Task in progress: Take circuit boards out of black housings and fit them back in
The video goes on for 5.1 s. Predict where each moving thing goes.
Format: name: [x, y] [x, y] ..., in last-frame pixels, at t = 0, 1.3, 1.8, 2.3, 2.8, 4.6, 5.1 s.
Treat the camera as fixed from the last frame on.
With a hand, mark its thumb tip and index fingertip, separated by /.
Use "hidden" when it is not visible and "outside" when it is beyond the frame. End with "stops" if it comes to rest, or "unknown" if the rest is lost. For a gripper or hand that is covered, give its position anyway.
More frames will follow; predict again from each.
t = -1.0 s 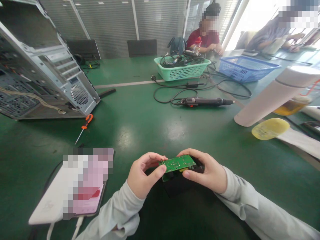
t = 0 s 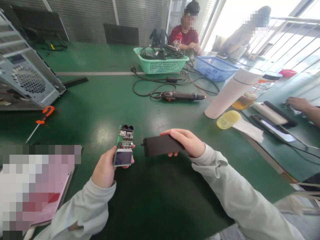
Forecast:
black plastic housing: [164, 145] [219, 142] [251, 154] [244, 152] [233, 153] [233, 153] hidden
green circuit board with small display: [125, 146] [125, 146] [129, 151] [138, 159] [144, 172] hidden hidden
left hand: [122, 146]/[132, 149] [118, 144]/[134, 146] [118, 148]/[132, 151] [127, 152]/[139, 157] [146, 178]/[146, 162] [133, 159]/[141, 155] [133, 159]/[141, 155]
right hand: [165, 132]/[159, 135] [216, 146]/[223, 139] [241, 158]/[251, 150] [239, 160]/[256, 144] [147, 177]/[146, 154] unknown

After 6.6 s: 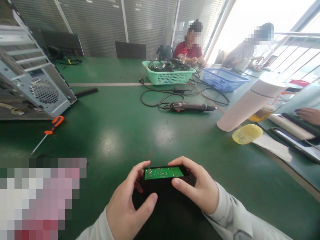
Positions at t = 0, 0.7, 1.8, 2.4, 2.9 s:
black plastic housing: [167, 181] [167, 193] [166, 177] [178, 190] [178, 187]
green circuit board with small display: [163, 173] hidden [164, 176] [161, 180] hidden
right hand: [169, 180]/[168, 168] [171, 169]/[169, 188] [167, 188]/[170, 165] [169, 183]/[170, 172] [175, 169]/[172, 160]

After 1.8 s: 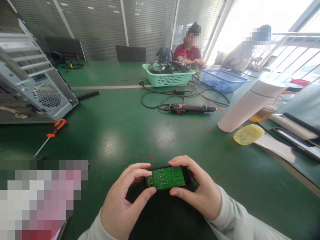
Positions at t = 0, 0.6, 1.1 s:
black plastic housing: [168, 179] [180, 191] [180, 189]
left hand: [151, 184]/[152, 177] [155, 190]/[154, 175] unknown
right hand: [169, 189]/[171, 166] [171, 184]/[171, 173] [176, 171]/[173, 161]

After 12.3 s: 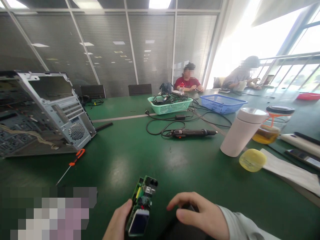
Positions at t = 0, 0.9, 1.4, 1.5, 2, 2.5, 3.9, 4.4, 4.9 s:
black plastic housing: [184, 225] [217, 202] [244, 207] [250, 209] [298, 218] [298, 218] [298, 218] [247, 215] [217, 213]
green circuit board with small display: [142, 206] [137, 200] [143, 203] [143, 205] [157, 218] [159, 230] hidden hidden [221, 211]
left hand: [131, 200]/[137, 205] [140, 197]/[147, 205] [132, 198]/[139, 200] [131, 199]/[137, 202] [155, 233]/[154, 212] outside/[160, 217] [152, 226]/[156, 198] [152, 229]/[157, 200] [158, 235]/[155, 197]
right hand: [173, 212]/[169, 208] [218, 211]/[218, 194] unknown

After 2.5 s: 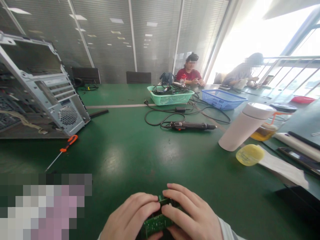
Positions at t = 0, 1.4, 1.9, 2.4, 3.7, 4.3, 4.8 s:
black plastic housing: [301, 205] [301, 205] [249, 204] [217, 204] [169, 211] [167, 200] [170, 206]
green circuit board with small display: [159, 219] hidden hidden [221, 201] hidden [165, 199] [166, 204]
left hand: [158, 228]/[159, 207] [149, 213]/[154, 187] [149, 216]/[156, 189] [157, 223]/[154, 186] [142, 198]/[152, 196] [148, 209]/[152, 194] [151, 210]/[153, 202]

